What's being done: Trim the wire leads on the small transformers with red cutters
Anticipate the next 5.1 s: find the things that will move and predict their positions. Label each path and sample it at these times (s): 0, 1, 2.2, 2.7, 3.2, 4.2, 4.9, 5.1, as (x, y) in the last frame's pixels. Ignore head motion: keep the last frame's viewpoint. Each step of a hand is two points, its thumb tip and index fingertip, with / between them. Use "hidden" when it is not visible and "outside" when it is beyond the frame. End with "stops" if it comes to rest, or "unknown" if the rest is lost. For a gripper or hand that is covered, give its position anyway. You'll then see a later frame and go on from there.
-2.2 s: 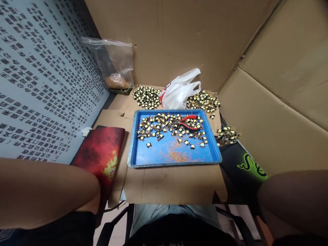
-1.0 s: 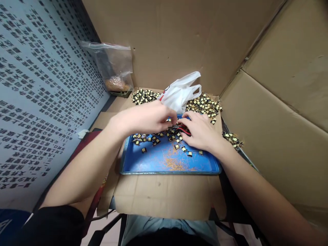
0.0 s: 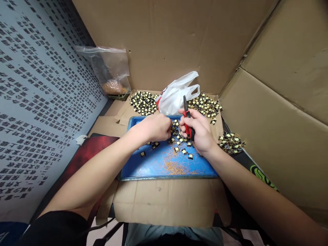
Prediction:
red-handled cutters: (187, 119) (187, 123) (192, 128) (205, 124) (185, 160) (205, 156) (187, 142) (184, 140)
small yellow-and-black transformer: hidden hidden (170, 126) (175, 139) (154, 145) (154, 153) (157, 135) (158, 127)
left hand: (168, 132)/(166, 133) (169, 134)/(170, 133) (172, 129)/(174, 128) (178, 142)/(177, 144) (150, 155)/(147, 158) (153, 158)/(149, 163) (162, 143)/(156, 147) (164, 140)/(158, 144)
right hand: (183, 119)/(181, 111) (181, 130)/(182, 117) (173, 129)/(171, 124) (186, 120)/(187, 127) (172, 169)/(172, 171) (208, 158)/(198, 158) (191, 150)/(183, 149) (182, 144)/(176, 142)

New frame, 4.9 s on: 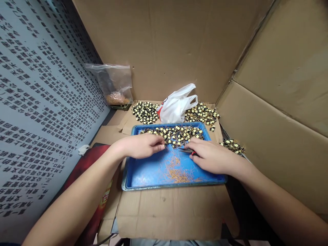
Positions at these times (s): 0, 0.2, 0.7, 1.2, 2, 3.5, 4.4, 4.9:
red-handled cutters: (189, 150) (185, 148) (187, 137) (193, 139) (193, 139) (190, 140) (193, 141) (195, 135)
small yellow-and-black transformer: (162, 143) (164, 136) (169, 111) (172, 138) (175, 142) (177, 146) (177, 145) (172, 135)
left hand: (166, 151)/(160, 155) (168, 148)/(162, 152) (171, 114)/(173, 122) (174, 139)/(172, 146) (179, 144)/(176, 151) (181, 148)/(175, 160) (179, 146)/(178, 148) (173, 137)/(173, 138)
right hand: (194, 158)/(187, 157) (185, 151)/(179, 150) (176, 137)/(173, 131) (181, 137)/(176, 134) (178, 142)/(179, 144) (177, 147)/(183, 150) (179, 142)/(183, 147) (187, 138)/(192, 133)

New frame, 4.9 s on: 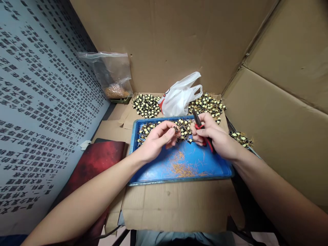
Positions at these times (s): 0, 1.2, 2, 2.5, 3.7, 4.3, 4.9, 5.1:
red-handled cutters: (200, 128) (190, 138) (191, 138) stops
right hand: (192, 131)/(197, 126) (190, 142)/(187, 147) (190, 143)/(189, 149) (191, 143)/(186, 145) (191, 141)/(184, 141) (193, 140)/(186, 137) stops

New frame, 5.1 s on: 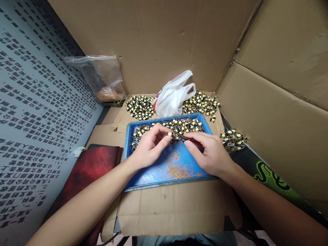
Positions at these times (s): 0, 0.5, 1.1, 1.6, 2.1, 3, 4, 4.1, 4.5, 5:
right hand: (186, 142)/(182, 139) (189, 144)/(187, 146) (188, 141)/(182, 138) (188, 141)/(183, 143) stops

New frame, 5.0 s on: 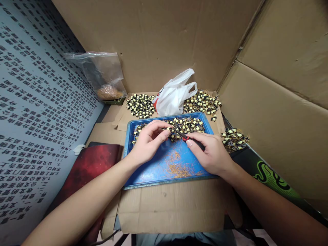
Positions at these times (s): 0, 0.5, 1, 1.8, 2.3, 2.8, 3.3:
small yellow-and-black transformer: (170, 129) (170, 131) (169, 130) (169, 129) (171, 132) (172, 135) (169, 130)
right hand: (188, 141)/(183, 140) (187, 141)/(183, 140) (187, 141)/(182, 140) (188, 140)/(185, 144) (187, 142)/(182, 141) (190, 142)/(188, 150) (188, 141)/(183, 140)

